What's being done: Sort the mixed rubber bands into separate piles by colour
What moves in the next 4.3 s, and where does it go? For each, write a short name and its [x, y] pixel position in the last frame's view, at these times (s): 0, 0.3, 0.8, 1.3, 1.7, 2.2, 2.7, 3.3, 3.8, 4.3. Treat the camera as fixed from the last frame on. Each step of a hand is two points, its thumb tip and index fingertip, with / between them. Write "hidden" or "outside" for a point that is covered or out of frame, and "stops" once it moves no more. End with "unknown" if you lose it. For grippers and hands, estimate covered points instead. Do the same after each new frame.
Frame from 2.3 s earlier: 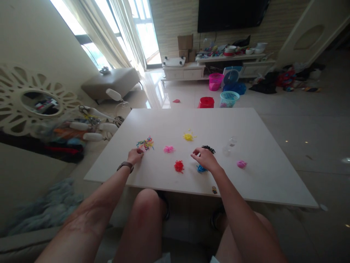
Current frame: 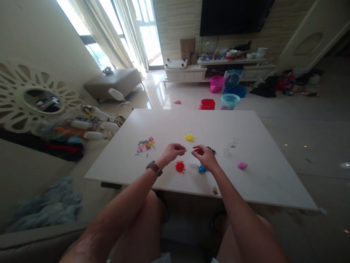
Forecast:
left hand: [186, 151]/[185, 151] [198, 153]/[197, 152] [194, 140]/[191, 140] [187, 133]/[188, 129] [186, 133]/[189, 133] [203, 161]/[202, 160] [180, 153]/[181, 154] [145, 151]/[145, 149] [148, 149]/[148, 150] [147, 143]/[144, 144]
right hand: [193, 152]/[193, 150] [197, 151]/[197, 151] [204, 151]/[204, 149] [210, 152]/[208, 153] [208, 151]/[207, 152] [212, 150]/[210, 151] [208, 150]/[207, 152] [204, 153]/[203, 154] [198, 153]/[197, 155] [197, 153]/[197, 155]

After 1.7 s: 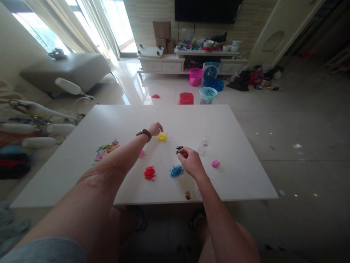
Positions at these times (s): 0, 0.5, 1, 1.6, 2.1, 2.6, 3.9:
left hand: [159, 132]/[163, 132] [176, 164]/[176, 162] [150, 158]/[152, 158] [108, 158]/[109, 156] [112, 156]/[113, 156] [107, 150]/[104, 151] [157, 150]/[156, 150]
right hand: [179, 155]/[177, 155] [183, 152]/[181, 154] [179, 153]/[178, 155] [175, 156]/[175, 157] [169, 157]/[169, 158] [169, 157]/[168, 158] [164, 141]/[165, 143]

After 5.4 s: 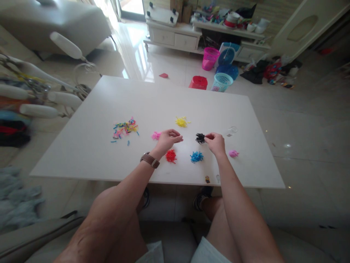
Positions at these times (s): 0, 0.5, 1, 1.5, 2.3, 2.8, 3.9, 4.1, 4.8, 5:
left hand: [184, 137]/[180, 136] [160, 125]/[159, 124] [150, 129]/[153, 128] [127, 135]/[129, 132] [160, 133]/[162, 128] [165, 138]/[169, 132] [135, 134]/[138, 132] [133, 134]/[136, 131] [137, 126]/[139, 122] [148, 128]/[153, 124]
right hand: [205, 138]/[204, 138] [206, 135]/[206, 136] [205, 136]/[205, 137] [202, 137]/[202, 138] [198, 138]/[198, 140] [196, 140]/[195, 141] [192, 141]/[192, 142] [192, 141]/[192, 142] [190, 141]/[190, 143] [187, 140]/[186, 142]

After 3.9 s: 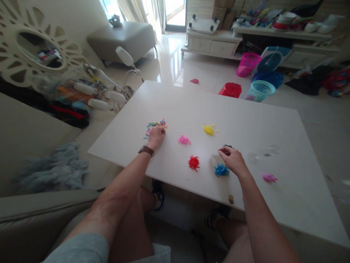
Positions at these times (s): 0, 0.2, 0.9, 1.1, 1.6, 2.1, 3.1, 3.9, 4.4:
blue rubber band: hidden hidden hidden hidden [202, 144] [206, 146] [214, 142] hidden hidden
left hand: [163, 134]/[166, 133] [161, 133]/[164, 131] [167, 128]/[169, 124] [177, 130]/[181, 128] [203, 140]/[207, 141] [206, 145]/[211, 145] [205, 144]/[208, 144] [199, 138]/[200, 137] [210, 129]/[210, 125]
right hand: [219, 152]/[218, 153] [219, 151]/[218, 153] [217, 152]/[216, 153] [213, 150]/[212, 152] [205, 147]/[205, 146] [208, 147]/[208, 148] [216, 145]/[216, 147] [225, 166]/[224, 162] [225, 164]/[224, 160]

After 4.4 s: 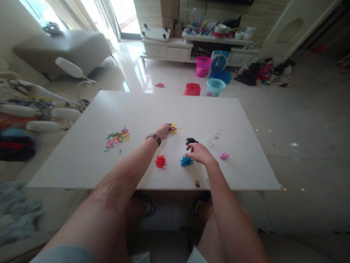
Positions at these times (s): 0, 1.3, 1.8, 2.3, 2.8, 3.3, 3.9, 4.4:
left hand: [173, 127]/[173, 123] [182, 141]/[184, 135] [174, 147]/[176, 141] [169, 138]/[170, 139] [167, 140]/[167, 139] [167, 138]/[169, 137] [163, 139]/[164, 138] [147, 142]/[149, 138]
right hand: [187, 155]/[187, 152] [184, 140]/[183, 138] [175, 147]/[174, 149] [173, 139]/[172, 141] [171, 140]/[170, 142] [175, 139]/[174, 141] stops

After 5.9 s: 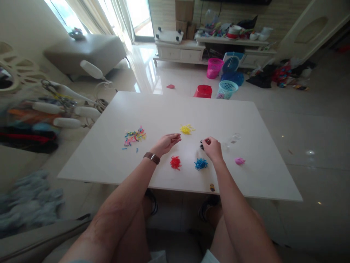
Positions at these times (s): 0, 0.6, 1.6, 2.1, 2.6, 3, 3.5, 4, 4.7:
small bunch of purple and pink rubber bands: hidden hidden [141, 130] [141, 130] [141, 130] [140, 134] [186, 148] [187, 144] [169, 141]
pink rubber band: hidden hidden hidden hidden hidden hidden hidden [191, 143] [181, 142]
left hand: [178, 135]/[179, 135] [189, 127]/[186, 125] [131, 143]/[127, 141] [130, 139]/[127, 140] [131, 134]/[128, 132] [140, 135]/[140, 130] [185, 147]/[187, 143] [190, 143]/[190, 141] [168, 138]/[171, 136]
right hand: [203, 141]/[203, 143] [207, 141]/[206, 144] [196, 146]/[195, 147] [196, 147]/[195, 148] [196, 146]/[195, 148] [196, 146]/[194, 148] [194, 142]/[193, 143] [191, 143]/[191, 143] [182, 144]/[183, 143]

